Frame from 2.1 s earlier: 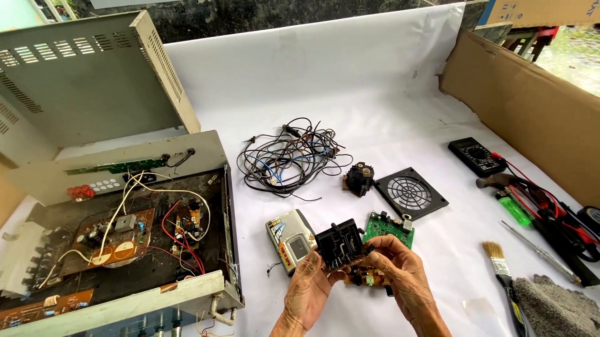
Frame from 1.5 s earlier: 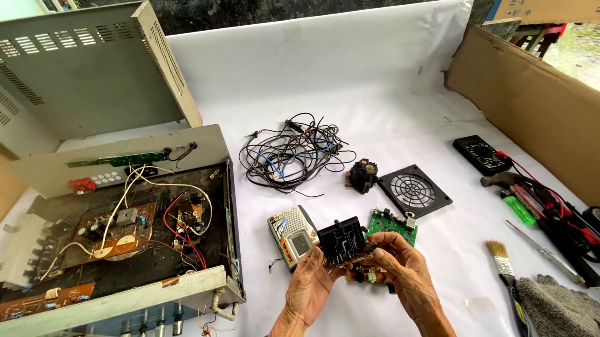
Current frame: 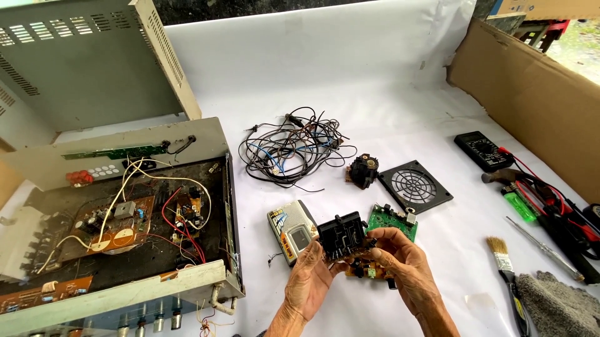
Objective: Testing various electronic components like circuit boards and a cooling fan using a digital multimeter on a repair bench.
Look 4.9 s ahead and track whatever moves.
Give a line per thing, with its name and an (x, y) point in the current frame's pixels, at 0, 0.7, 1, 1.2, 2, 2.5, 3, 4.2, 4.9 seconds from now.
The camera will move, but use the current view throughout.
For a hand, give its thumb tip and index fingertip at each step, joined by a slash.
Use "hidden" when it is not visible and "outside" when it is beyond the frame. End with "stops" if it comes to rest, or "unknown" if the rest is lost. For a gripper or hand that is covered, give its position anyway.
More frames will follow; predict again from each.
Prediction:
circuit board with black connector block: (343, 238) (345, 238) (345, 239) (345, 239) (345, 240) (352, 231) (353, 233) (349, 215) (340, 228)
left hand: (319, 248)/(319, 242) (320, 245)/(323, 246) (319, 245)/(322, 250) (320, 245)/(326, 244) (320, 243)/(331, 244) (326, 245)/(332, 228) (327, 249)/(332, 237) stops
right hand: (372, 249)/(370, 238) (380, 244)/(371, 233) (380, 242)/(369, 234) (380, 246)/(365, 233) (375, 252)/(359, 233) (378, 248)/(374, 226) (384, 241)/(377, 220) (367, 214)/(367, 202) (380, 270)/(380, 252)

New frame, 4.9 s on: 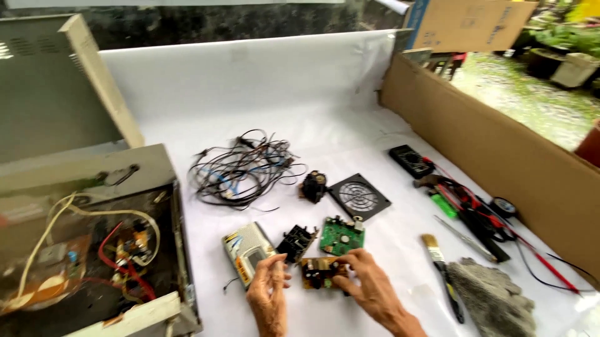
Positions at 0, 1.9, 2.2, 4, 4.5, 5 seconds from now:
black digital multimeter: (411, 160) (411, 160) (411, 160) (411, 186) (373, 317) (379, 327)
red test lead with probe: (487, 213) (487, 213) (487, 213) (502, 216) (453, 254) (453, 254)
right hand: (336, 279)/(335, 262) (485, 228)/(490, 219) (484, 229)/(489, 222) (414, 218)/(435, 163) outside/(397, 279) (501, 294)/(504, 285)

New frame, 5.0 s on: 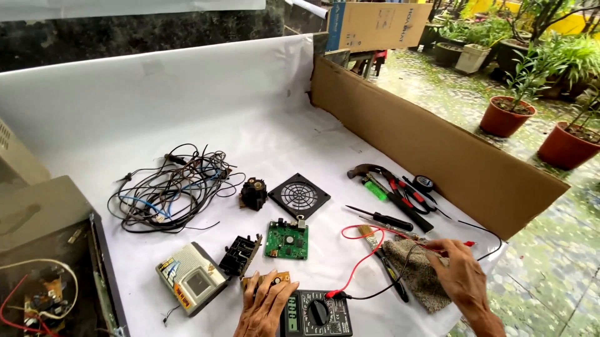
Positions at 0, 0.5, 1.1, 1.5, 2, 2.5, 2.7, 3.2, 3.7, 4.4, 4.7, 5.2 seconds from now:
grey cleaning cloth: (417, 271) (430, 263) (438, 268) (438, 268) (438, 268) (438, 268) (438, 268) (441, 274) (425, 304) outside outside outside
paintbrush with black handle: (384, 260) (384, 260) (384, 260) (384, 260) (384, 260) (382, 258) (368, 238) (359, 246) stops
red test lead with probe: (384, 231) (384, 231) (368, 238) (368, 238) (402, 229) (385, 232) (379, 220) (385, 235) stops
left hand: (304, 324)/(297, 283) (316, 331)/(307, 288) (313, 330)/(305, 290) (309, 321)/(305, 290) (314, 330)/(306, 290) outside/(307, 288) (311, 320)/(308, 290) (312, 330)/(306, 288) (313, 332)/(301, 277) stops
right hand: (428, 257)/(429, 249) (438, 255)/(434, 240) (379, 232)/(380, 231) (373, 241)/(376, 230) (411, 229)/(408, 220) (379, 258)/(388, 258) (369, 238)/(371, 238) (436, 262)/(443, 257) (441, 316)/(424, 289) outside outside outside

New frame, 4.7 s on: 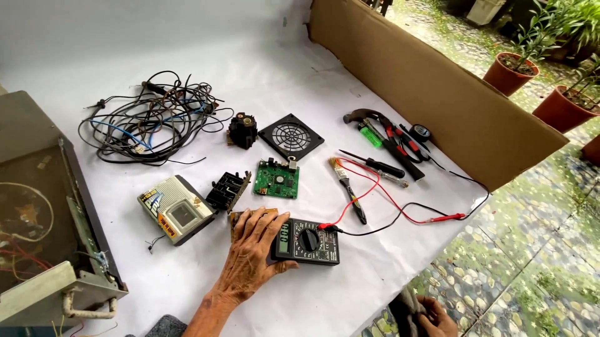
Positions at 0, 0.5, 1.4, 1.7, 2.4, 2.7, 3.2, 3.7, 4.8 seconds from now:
grey cleaning cloth: (409, 312) (391, 305) (429, 310) (419, 305) (445, 288) (444, 287) (424, 286) hidden hidden
right hand: (417, 315)/(416, 299) (386, 301)/(399, 283) (405, 303)/(409, 285) (404, 299)/(405, 290) (417, 276)/(418, 266) (408, 275)/(410, 257) (390, 269)/(393, 264) (387, 277)/(411, 261) (400, 262)/(406, 254)

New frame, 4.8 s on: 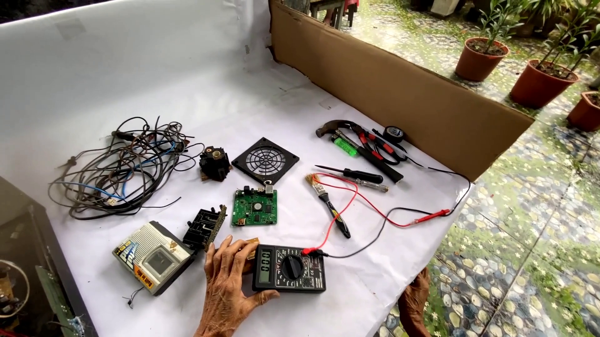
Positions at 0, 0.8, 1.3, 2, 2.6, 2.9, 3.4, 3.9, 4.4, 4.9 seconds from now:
brown circuit board: (239, 251) (239, 251) (229, 258) (226, 257) (192, 267) (194, 269) (204, 266) stops
black digital multimeter: (290, 269) (290, 269) (290, 269) (290, 270) (280, 277) (271, 281) (283, 279) (284, 273) stops
red test lead with probe: (356, 192) (356, 192) (356, 192) (356, 192) (356, 192) (356, 192) (356, 192) (353, 191) (342, 195) (330, 198)
left hand: (279, 291)/(255, 242) (274, 299)/(248, 238) (237, 261)/(238, 241) (240, 266)/(236, 244) (262, 281)/(247, 259) (268, 300)/(251, 248) (283, 304)/(262, 244) (276, 290)/(262, 245) stops

